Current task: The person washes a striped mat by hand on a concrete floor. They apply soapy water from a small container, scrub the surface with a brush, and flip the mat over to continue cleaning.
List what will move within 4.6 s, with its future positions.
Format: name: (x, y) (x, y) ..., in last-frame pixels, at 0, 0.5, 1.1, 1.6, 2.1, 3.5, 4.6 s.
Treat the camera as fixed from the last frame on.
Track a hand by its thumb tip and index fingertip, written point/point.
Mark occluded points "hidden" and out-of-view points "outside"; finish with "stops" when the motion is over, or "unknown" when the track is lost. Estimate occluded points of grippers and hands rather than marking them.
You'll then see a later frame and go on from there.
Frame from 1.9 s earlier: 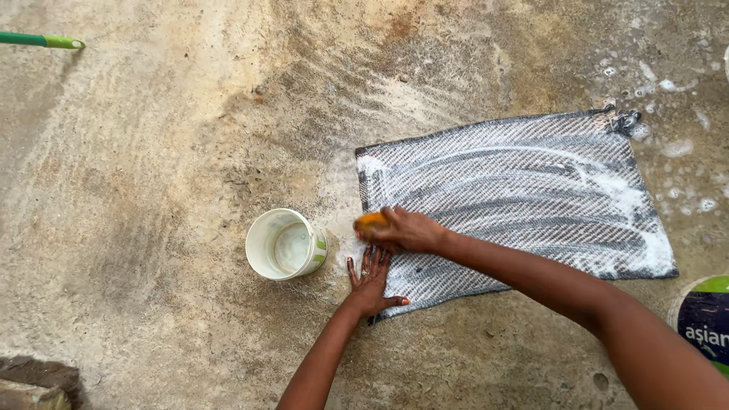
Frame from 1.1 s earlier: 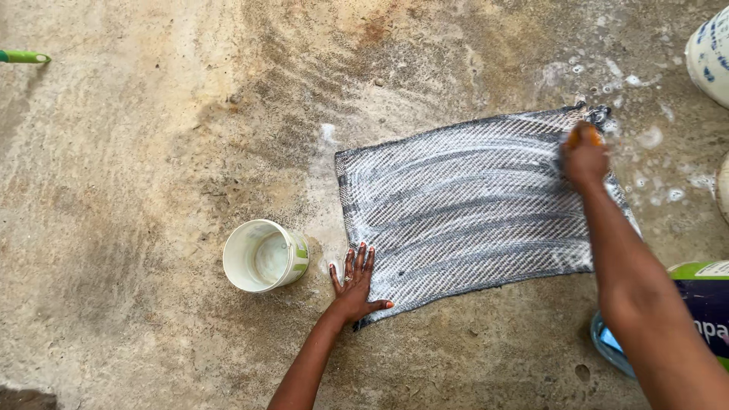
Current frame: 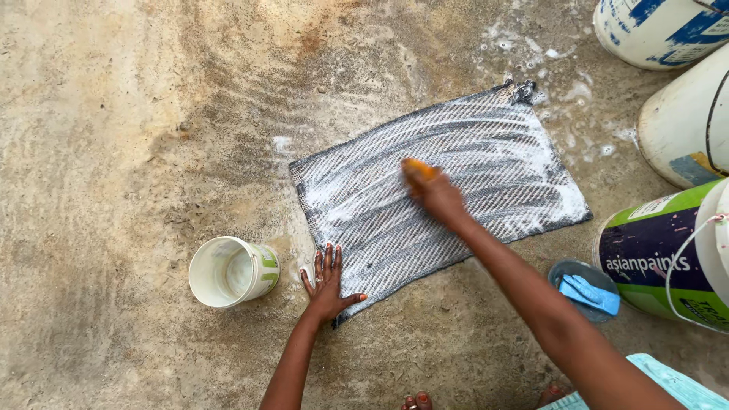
grey striped woven mat: (439, 194) (439, 194) (439, 194) (439, 194) (439, 194) (454, 38) (415, 148)
orange scrub brush: (418, 172) (352, 239) (428, 227) (549, 155) (475, 100) outside (506, 168)
left hand: (368, 300)/(337, 249) (367, 299)/(336, 249) (370, 300)/(340, 247) (389, 262)/(360, 203) (373, 237)/(355, 209) (238, 118)/(236, 111) (346, 253)/(337, 247)
right hand: (410, 187)/(403, 167) (355, 254)/(336, 235) (424, 235)/(431, 236) (528, 159)/(555, 137) (465, 113)/(462, 95) outside (502, 195)/(519, 165)

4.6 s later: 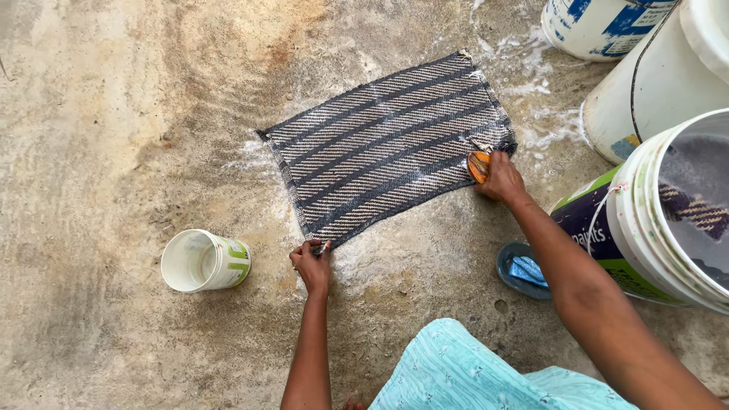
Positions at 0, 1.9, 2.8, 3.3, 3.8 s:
orange scrub brush: (480, 166) (362, 220) (485, 168) (347, 219) (340, 244)
left hand: (328, 250)/(320, 245) (328, 283)/(324, 261) (338, 282)/(330, 258) stops
right hand: (476, 191)/(492, 163) (371, 218)/(367, 210) (472, 186)/(476, 158) (337, 226)/(327, 216) (343, 260)/(330, 246)

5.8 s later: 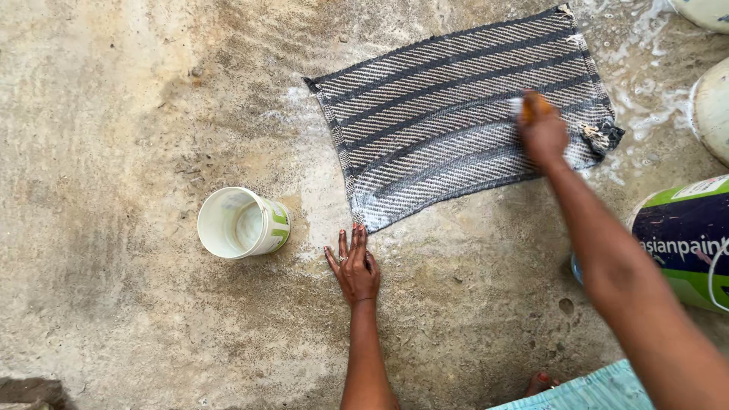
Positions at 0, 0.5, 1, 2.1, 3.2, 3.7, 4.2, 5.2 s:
grey striped woven mat: (461, 117) (461, 117) (461, 117) (461, 117) (461, 117) (461, 117) (453, 117) (478, 160)
orange scrub brush: (533, 108) (378, 181) (374, 204) (353, 164) (597, 127) (540, 137) (593, 122) (354, 163)
left hand: (366, 254)/(362, 229) (364, 253)/(359, 230) (369, 252)/(364, 231) (372, 244)/(352, 221) (369, 248)/(356, 229) (363, 248)/(355, 227) (368, 209)/(357, 190) (375, 224)/(357, 204)
right hand: (517, 122)/(521, 98) (387, 180)/(377, 176) (384, 202)/(366, 192) (360, 179)/(345, 168) (563, 130)/(579, 109) (518, 150)/(520, 128) (571, 140)/(627, 119) (365, 167)/(354, 154)

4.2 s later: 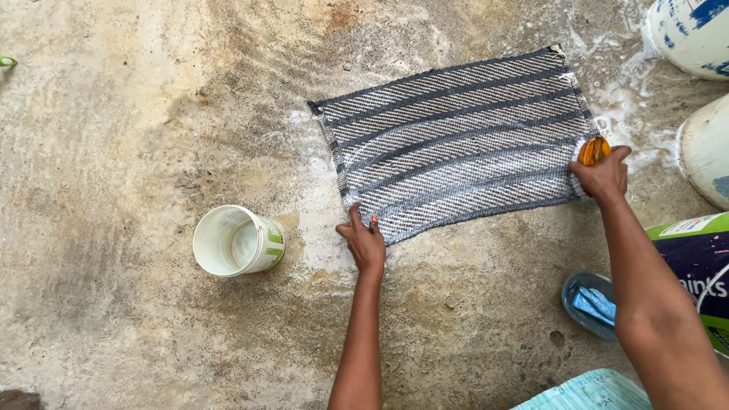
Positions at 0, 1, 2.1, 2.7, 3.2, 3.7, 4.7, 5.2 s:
grey striped woven mat: (456, 143) (479, 186) stops
orange scrub brush: (592, 151) (359, 184) (550, 116) (592, 116) (430, 117) (361, 196) (332, 179) (576, 112)
left hand: (370, 229)/(360, 210) (376, 244)/(360, 224) (376, 244)/(360, 223) (381, 241)/(364, 221) (377, 243)/(363, 222) (380, 235)/(351, 216) (377, 233)/(354, 214) (376, 242)/(354, 222)
right hand: (571, 169)/(625, 150) (369, 188)/(359, 175) (528, 114)/(536, 119) (562, 122)/(577, 98) (422, 130)/(418, 123) (376, 198)/(359, 188) (350, 177)/(331, 172) (555, 117)/(563, 106)

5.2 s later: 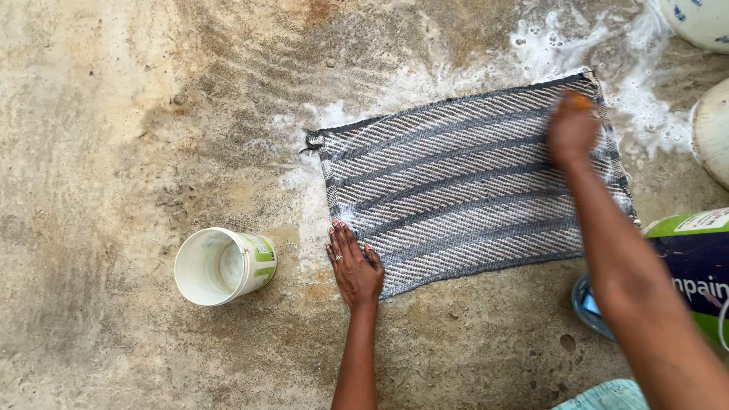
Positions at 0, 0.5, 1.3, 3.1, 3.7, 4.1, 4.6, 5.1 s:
orange scrub brush: (576, 104) (602, 142) (575, 175) (362, 218) (374, 153) (619, 95) (487, 97) (650, 184)
left hand: (369, 250)/(344, 230) (368, 250)/(344, 228) (367, 252)/(345, 230) (349, 238)/(345, 231) (353, 255)/(344, 221) stops
right hand: (553, 109)/(562, 97) (568, 145)/(586, 124) (546, 189)/(570, 169) (361, 229)/(350, 214) (380, 163)/(363, 149) (587, 100)/(604, 76) (481, 111)/(480, 87) (620, 198)/(645, 165)

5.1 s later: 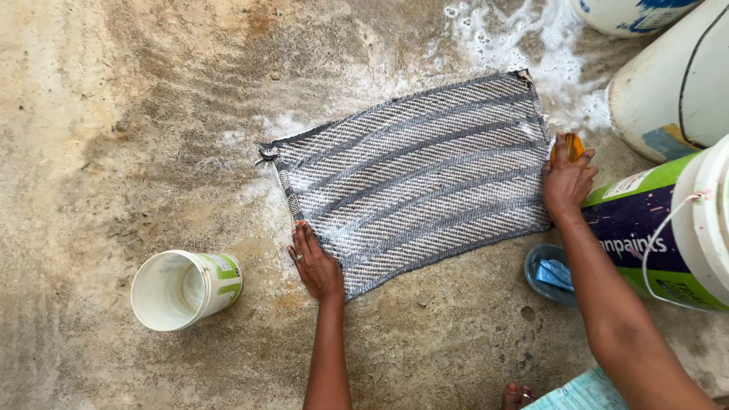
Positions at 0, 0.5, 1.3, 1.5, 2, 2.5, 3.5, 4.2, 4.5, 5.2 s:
grey striped woven mat: (416, 182) (416, 182) (416, 182) (416, 182) (416, 182) (416, 182) (416, 182) (416, 182) (417, 173) (440, 145)
orange scrub brush: (567, 148) (352, 223) (440, 154) (352, 214) (346, 177) (311, 183) (400, 183) (485, 172) (540, 184) outside
left hand: (313, 254)/(304, 224) (335, 263)/(316, 245) (331, 267)/(306, 251) (329, 267)/(300, 253) (328, 266)/(303, 251) (323, 269)/(298, 252) (323, 274)/(297, 257) (323, 269)/(300, 254) (336, 263)/(306, 267) (134, 189)/(149, 188)
right hand: (546, 164)/(561, 132) (368, 225)/(349, 213) (432, 172)/(431, 144) (357, 229)/(335, 229) (355, 194)/(334, 182) (316, 198)/(300, 186) (395, 195)/(397, 197) (475, 171)/(480, 177) (524, 178)/(568, 172) outside/(686, 28)

